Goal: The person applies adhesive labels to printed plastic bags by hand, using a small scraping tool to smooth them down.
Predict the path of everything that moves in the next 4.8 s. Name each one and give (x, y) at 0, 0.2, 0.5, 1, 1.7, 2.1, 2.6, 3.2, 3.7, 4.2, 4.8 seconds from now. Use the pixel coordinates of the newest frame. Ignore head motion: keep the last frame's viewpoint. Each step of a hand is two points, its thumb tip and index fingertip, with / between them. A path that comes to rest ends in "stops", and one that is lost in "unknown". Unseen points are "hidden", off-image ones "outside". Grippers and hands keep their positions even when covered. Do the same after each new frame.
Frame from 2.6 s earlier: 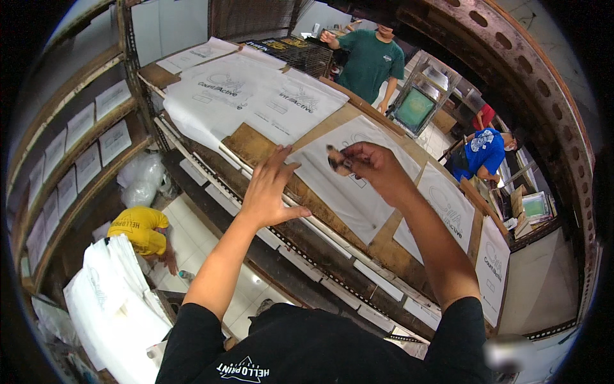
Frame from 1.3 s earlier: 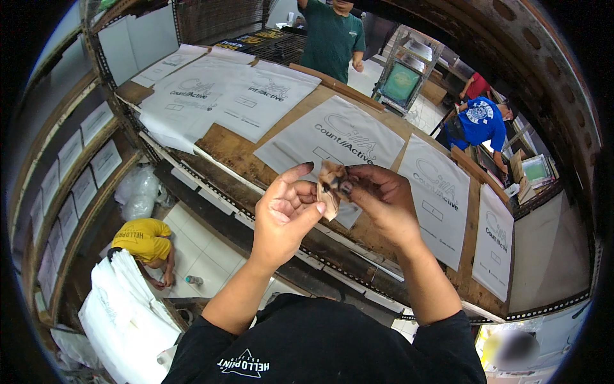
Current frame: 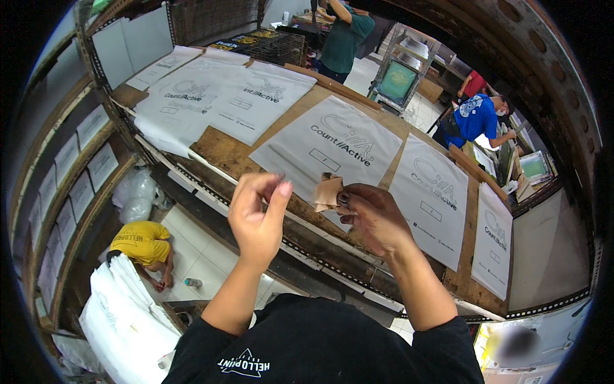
small ink-stained tan rag: (330, 193) (326, 192) (322, 197) (319, 183) (272, 149) (325, 196) (313, 171) (301, 187) (352, 221) (264, 154) (356, 227)
left hand: (292, 190)/(287, 181) (311, 211)/(308, 195) (307, 210)/(313, 197) (303, 193)/(304, 185) (278, 187)/(256, 169) (273, 184)/(251, 169) (270, 184)/(248, 169) (269, 184)/(247, 168) (273, 182)/(250, 169) (277, 186)/(254, 169) (274, 184)/(250, 163)
right hand: (342, 198)/(336, 195) (338, 204)/(334, 197) (333, 208)/(330, 191) (327, 191)/(323, 182) (287, 148)/(275, 147) (340, 196)/(326, 194) (322, 171)/(313, 170) (317, 183)/(304, 184) (367, 216)/(353, 214) (273, 150)/(266, 148) (364, 229)/(356, 227)

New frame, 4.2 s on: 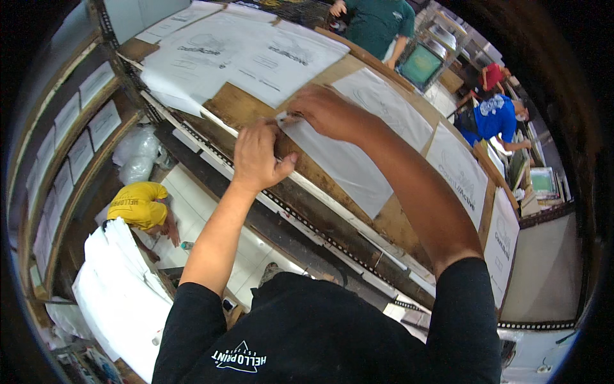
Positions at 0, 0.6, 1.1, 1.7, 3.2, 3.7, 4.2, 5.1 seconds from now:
small ink-stained tan rag: (288, 118) (381, 211) (458, 310) (446, 355) (413, 244) (415, 233) (406, 129) (304, 141)
left hand: (300, 155)/(275, 134) (297, 153)/(271, 127) (386, 62)/(392, 44) (465, 137)/(454, 124) (285, 148)/(274, 126) (276, 133)/(269, 119) (295, 148)/(286, 124) (286, 147)/(273, 126)
right hand: (299, 115)/(291, 112) (390, 214)/(381, 211) (464, 316)/(462, 304) (447, 362)/(450, 351) (425, 262)/(424, 239) (425, 243)/(416, 219) (408, 142)/(399, 122) (318, 134)/(310, 138)

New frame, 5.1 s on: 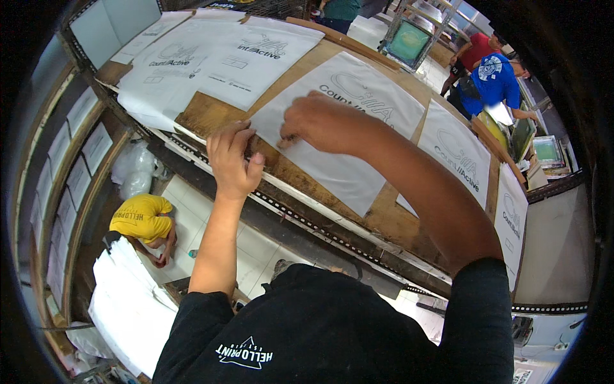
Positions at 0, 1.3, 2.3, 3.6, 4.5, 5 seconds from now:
small ink-stained tan rag: (287, 141) (316, 145) (266, 120) (391, 262) (398, 250) (414, 249)
white printed Count//Active plastic bag: (343, 125) (343, 125) (343, 125) (343, 125) (342, 111) (255, 50)
left hand: (266, 151)/(252, 130) (269, 150)/(253, 130) (274, 151)/(255, 133) (251, 128)/(237, 111) (273, 62)/(267, 67) (184, 25)/(188, 24)
right hand: (301, 132)/(293, 137) (328, 139)/(319, 143) (275, 118)/(268, 116) (403, 270)/(391, 253) (407, 257)/(401, 244) (417, 257)/(419, 239)

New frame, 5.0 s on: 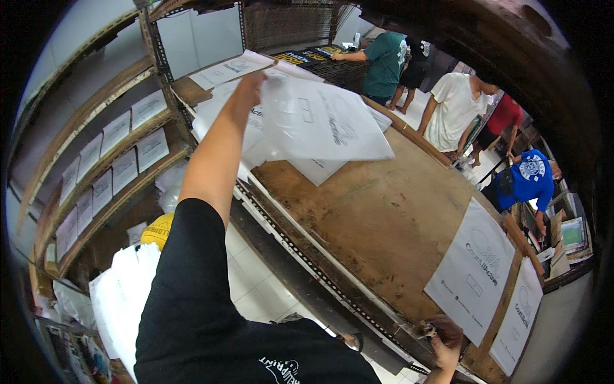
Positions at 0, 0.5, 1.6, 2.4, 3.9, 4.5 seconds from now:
small ink-stained tan rag: (428, 329) (432, 326) (422, 341) (462, 360) (383, 355) (442, 278)
white printed Count//Active plastic bag: (324, 120) (241, 109) (247, 107) stops
white printed Count//Active plastic bag: (474, 271) (474, 271) (474, 271) (473, 271) (390, 213) (394, 219)
left hand: (266, 76)/(269, 76) (192, 98)/(195, 100) (423, 288)/(426, 280) (424, 278)/(429, 275) (327, 185)/(340, 177) (336, 233)/(332, 212)
right hand: (429, 336)/(434, 322) (440, 334)/(442, 322) (428, 350)/(429, 335) (463, 370)/(463, 357) (394, 360)/(387, 349) (448, 285)/(444, 274)

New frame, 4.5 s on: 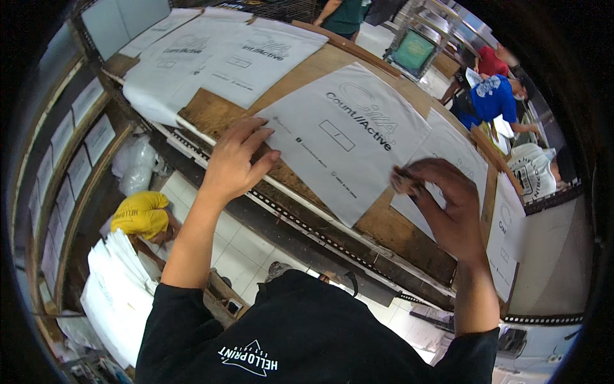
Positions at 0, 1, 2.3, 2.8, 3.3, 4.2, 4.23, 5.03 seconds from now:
small ink-stained tan rag: (403, 181) (292, 140) (269, 131) (333, 196) (345, 142) (298, 91) (299, 92) (285, 126)
left hand: (273, 154)/(266, 133) (267, 154)/(258, 139) (259, 152)/(247, 139) (259, 149)/(249, 138) (268, 152)/(256, 134) (280, 158)/(261, 134) (279, 158)/(260, 134) (271, 136)/(284, 120)
right hand: (412, 190)/(404, 175) (307, 135)/(295, 137) (284, 127)/(279, 133) (350, 197)/(345, 199) (349, 147)/(336, 140) (301, 94)/(300, 80) (302, 94)/(301, 79) (318, 167)/(293, 149)

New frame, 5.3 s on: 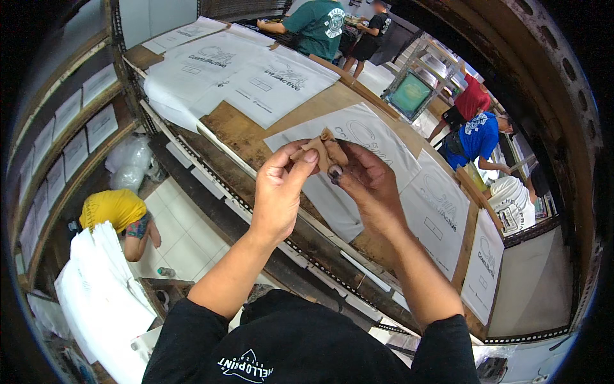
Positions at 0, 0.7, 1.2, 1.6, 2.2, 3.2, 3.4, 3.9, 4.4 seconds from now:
small ink-stained tan rag: (325, 153) (288, 134) (288, 147) (341, 213) (276, 139) (310, 153) (276, 138) (332, 200) (317, 168)
left hand: (310, 154)/(315, 144) (271, 165)/(265, 154) stops
right hand: (335, 167)/(334, 146) (301, 142)/(296, 131) (306, 151)/(298, 150) (361, 225)/(341, 214) (295, 140)/(284, 132) (328, 162)/(316, 154) (296, 140)/(285, 133) (348, 217)/(331, 199) (332, 174)/(322, 168)

